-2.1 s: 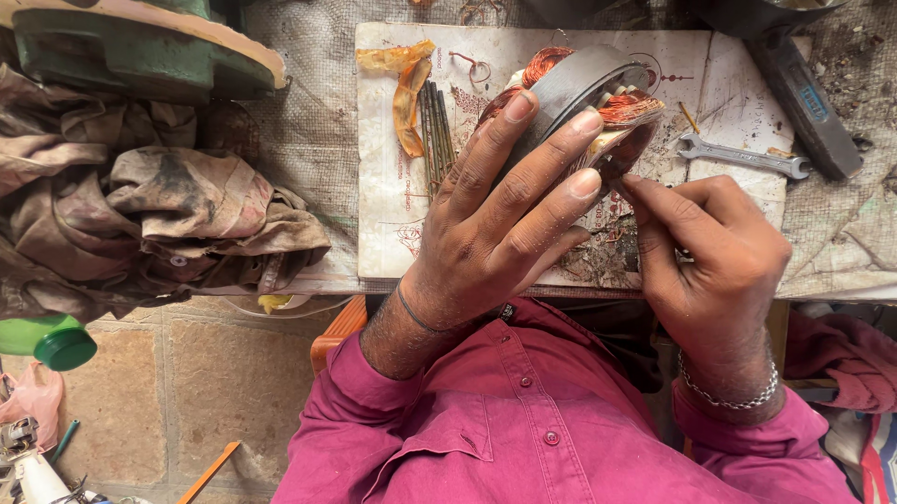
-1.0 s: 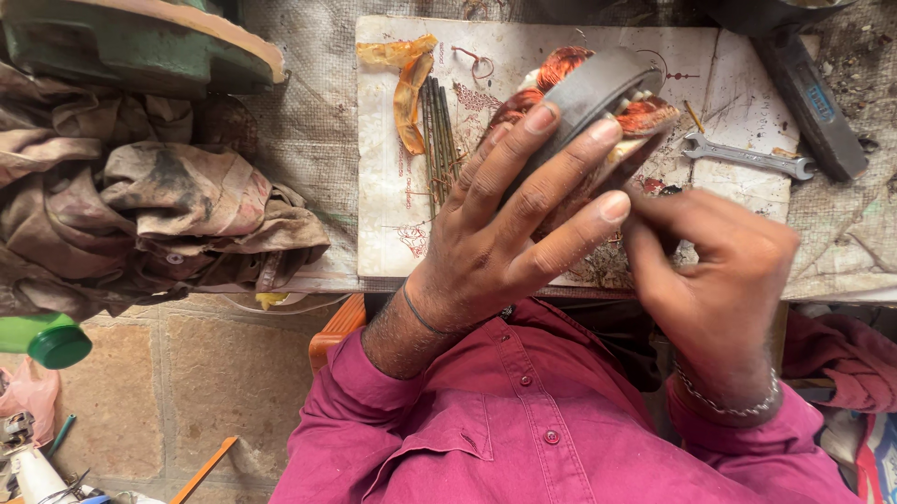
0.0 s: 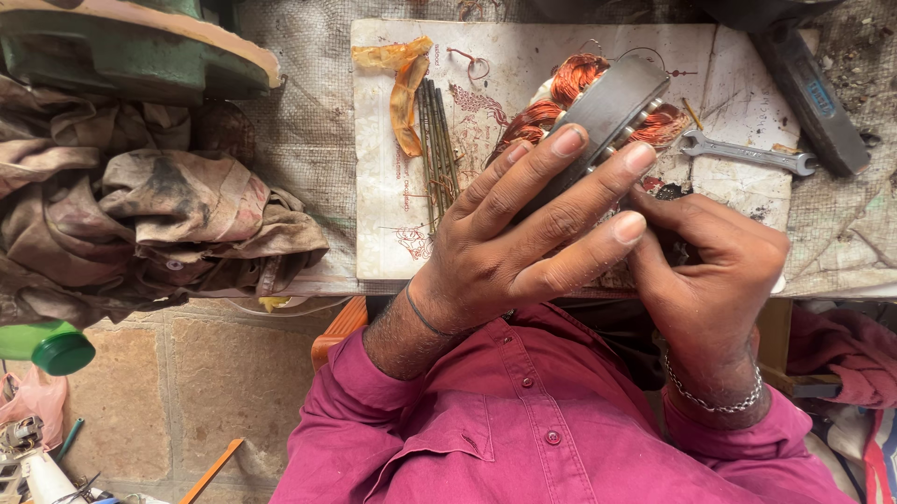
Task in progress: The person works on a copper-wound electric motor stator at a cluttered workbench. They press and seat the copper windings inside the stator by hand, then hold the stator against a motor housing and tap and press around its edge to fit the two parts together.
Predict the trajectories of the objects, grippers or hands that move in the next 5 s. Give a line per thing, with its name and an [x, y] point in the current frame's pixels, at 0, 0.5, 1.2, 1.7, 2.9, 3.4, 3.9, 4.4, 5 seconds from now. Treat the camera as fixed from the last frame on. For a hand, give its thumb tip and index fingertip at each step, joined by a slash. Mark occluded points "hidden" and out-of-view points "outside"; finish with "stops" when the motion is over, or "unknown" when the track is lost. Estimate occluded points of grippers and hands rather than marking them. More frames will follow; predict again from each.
copper-wound motor stator: [591, 132] [590, 131] [583, 126] [579, 126] [573, 121] [572, 120] [577, 120] [579, 121] [573, 108]
thin metal scraping tool: hidden hidden [625, 210] [620, 209] [616, 204] [617, 205] [621, 206] [619, 196] [616, 184]
left hand: [608, 225]/[629, 210] [607, 221]/[617, 204] [587, 211]/[605, 196] [591, 220]/[601, 198] [581, 208]/[600, 195] [586, 208]/[599, 187] [588, 210]/[602, 189] [594, 209]/[610, 194] [565, 168]/[589, 122]
right hand: [634, 217]/[634, 186] [631, 225]/[636, 199] [634, 227]/[639, 203] [628, 223]/[631, 210] [623, 219]/[628, 204] [623, 218]/[628, 206] [627, 216]/[630, 204] [628, 217]/[630, 204] [625, 201]/[628, 188]

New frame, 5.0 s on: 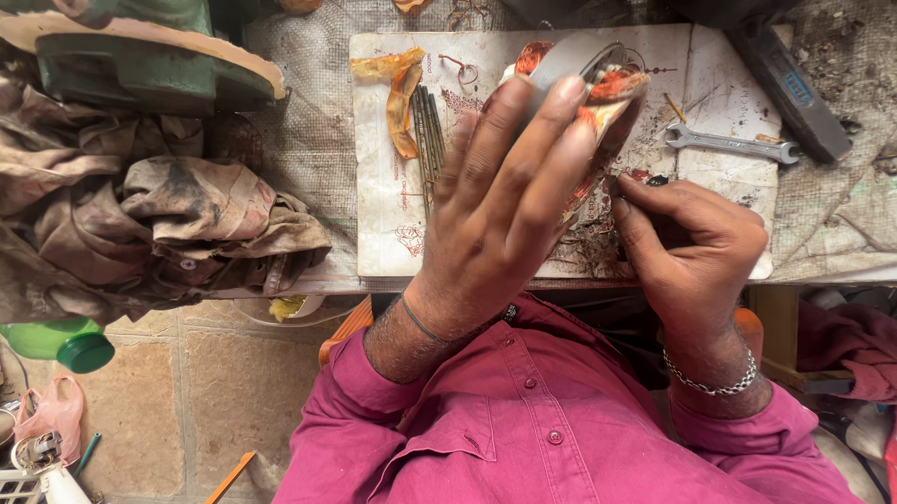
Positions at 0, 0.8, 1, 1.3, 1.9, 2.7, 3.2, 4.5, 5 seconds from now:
copper-wound motor stator: [563, 109] [547, 121] [553, 111] [557, 110] [568, 108] [567, 110] [564, 110] [558, 119] [556, 119]
left hand: [560, 168]/[578, 122] [541, 184]/[581, 88] [551, 186]/[587, 77] [554, 166]/[595, 75] [573, 153]/[614, 79] [576, 154]/[622, 77] [573, 155]/[619, 79] [555, 166]/[604, 91] [563, 161]/[605, 90]
right hand: [622, 199]/[625, 187] [615, 206]/[626, 171] [621, 210]/[619, 188] [611, 219]/[600, 201] [629, 223]/[601, 203] [640, 228]/[605, 194] [641, 234]/[607, 200] [612, 204]/[599, 191] [625, 237]/[590, 198]

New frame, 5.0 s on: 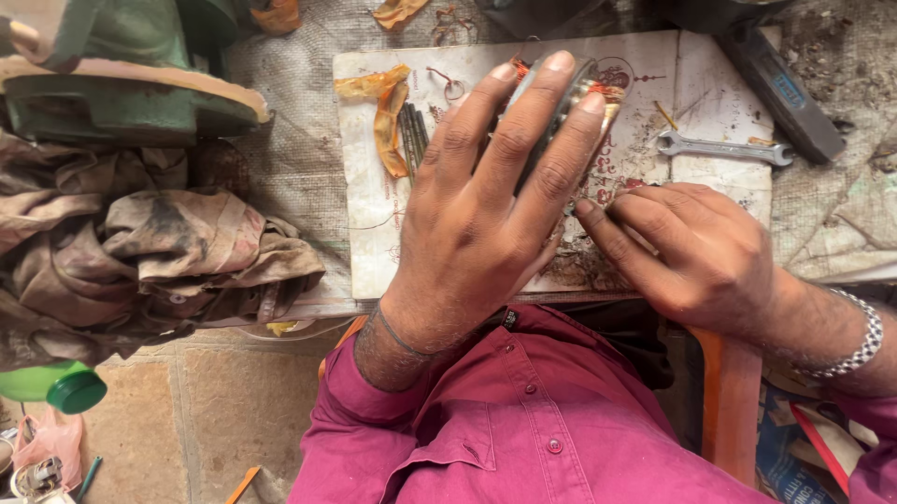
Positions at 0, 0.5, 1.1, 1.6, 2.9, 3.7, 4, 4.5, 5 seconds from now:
right hand: [619, 241]/[582, 204] [604, 220]/[583, 200] [613, 214]/[588, 195] [603, 201]/[587, 188] [596, 203]/[590, 194] [595, 202]/[597, 196] [594, 204]/[592, 192] [599, 227]/[580, 201] [624, 229]/[582, 188]

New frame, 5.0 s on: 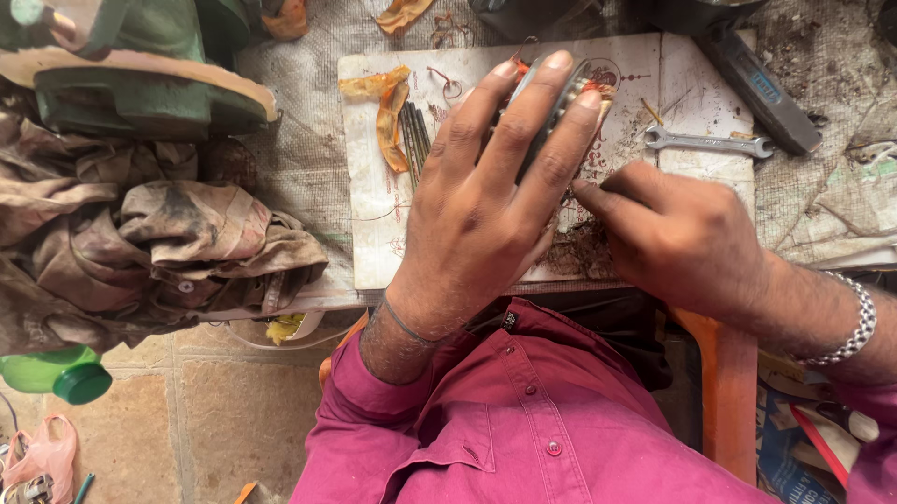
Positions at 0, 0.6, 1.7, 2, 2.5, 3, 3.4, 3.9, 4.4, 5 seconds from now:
copper-wound motor stator: [541, 129] [541, 134] [538, 139] stops
thin metal scraping tool: hidden [575, 195] [575, 212] hidden hidden hidden [609, 152] [604, 150] hidden hidden
left hand: [550, 165]/[592, 91] [553, 221]/[567, 138] [563, 206]/[569, 149] [565, 202]/[564, 151] [549, 199]/[560, 151] [549, 196]/[562, 151] [571, 224]/[561, 149] [569, 229]/[562, 151] stops
right hand: [619, 229]/[578, 188] [604, 211]/[581, 192] [594, 235]/[579, 214] [593, 208]/[587, 193] [573, 245]/[561, 228] [572, 246]/[567, 228] [616, 165]/[614, 138] [608, 158]/[617, 143] [596, 175]/[592, 152] [599, 172]/[597, 152]

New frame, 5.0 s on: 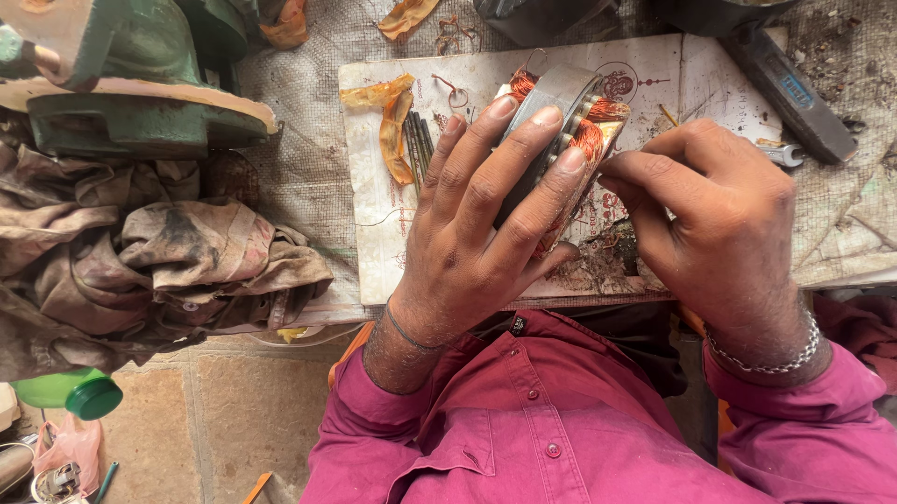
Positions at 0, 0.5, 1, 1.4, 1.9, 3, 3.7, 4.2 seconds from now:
copper-wound motor stator: [547, 150] [534, 152] [529, 164] [519, 168] [510, 182] [526, 163] [500, 183] [527, 163]
thin metal scraping tool: hidden [600, 172] [576, 200] [597, 183] [552, 245] [597, 165] [562, 221] [584, 210]
left hand: [582, 240]/[576, 159] [601, 274]/[557, 156] [580, 295]/[525, 167] [569, 261]/[513, 165] [555, 292]/[468, 170] [540, 199]/[496, 116] [501, 251]/[464, 187] [555, 216]/[517, 149]
right hand: [611, 176]/[609, 157] [606, 185]/[616, 165] [603, 228]/[595, 195] [617, 204]/[612, 175] [578, 274]/[560, 249] [616, 204]/[607, 174] [580, 255]/[568, 225] [597, 233]/[591, 206]

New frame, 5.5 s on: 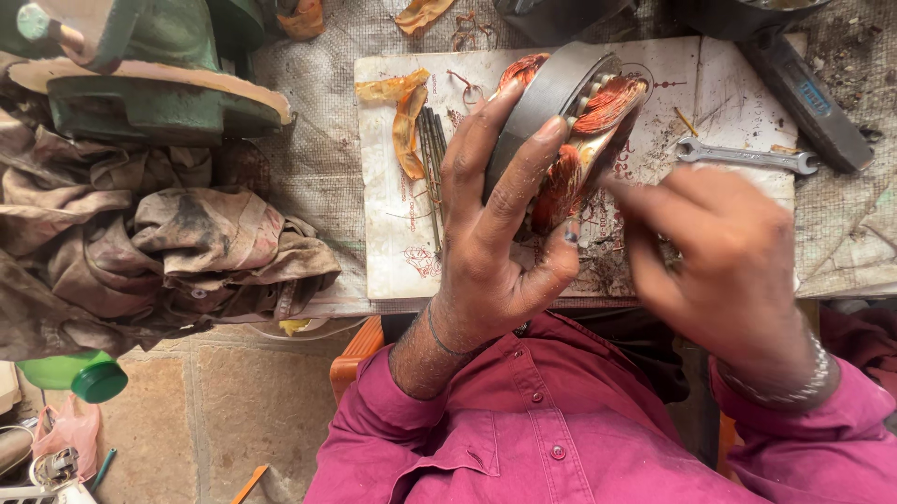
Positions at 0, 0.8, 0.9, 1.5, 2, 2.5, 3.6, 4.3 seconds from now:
thin metal scraping tool: [605, 183] [592, 198] [601, 185] [588, 211] [592, 209] [596, 207] [591, 213] [591, 213]
left hand: [559, 227]/[549, 140] [562, 228]/[549, 139] [558, 230]/[547, 139] [561, 232]/[553, 143] [576, 237]/[575, 157] [586, 242]/[570, 148] [571, 236]/[560, 155] [557, 232]/[554, 149]
right hand: [632, 219]/[610, 180] [613, 229]/[601, 196] [621, 210]/[610, 184] [618, 240]/[594, 204] [629, 230]/[613, 192] [622, 240]/[605, 198] [612, 239]/[595, 202] [611, 239]/[595, 203]

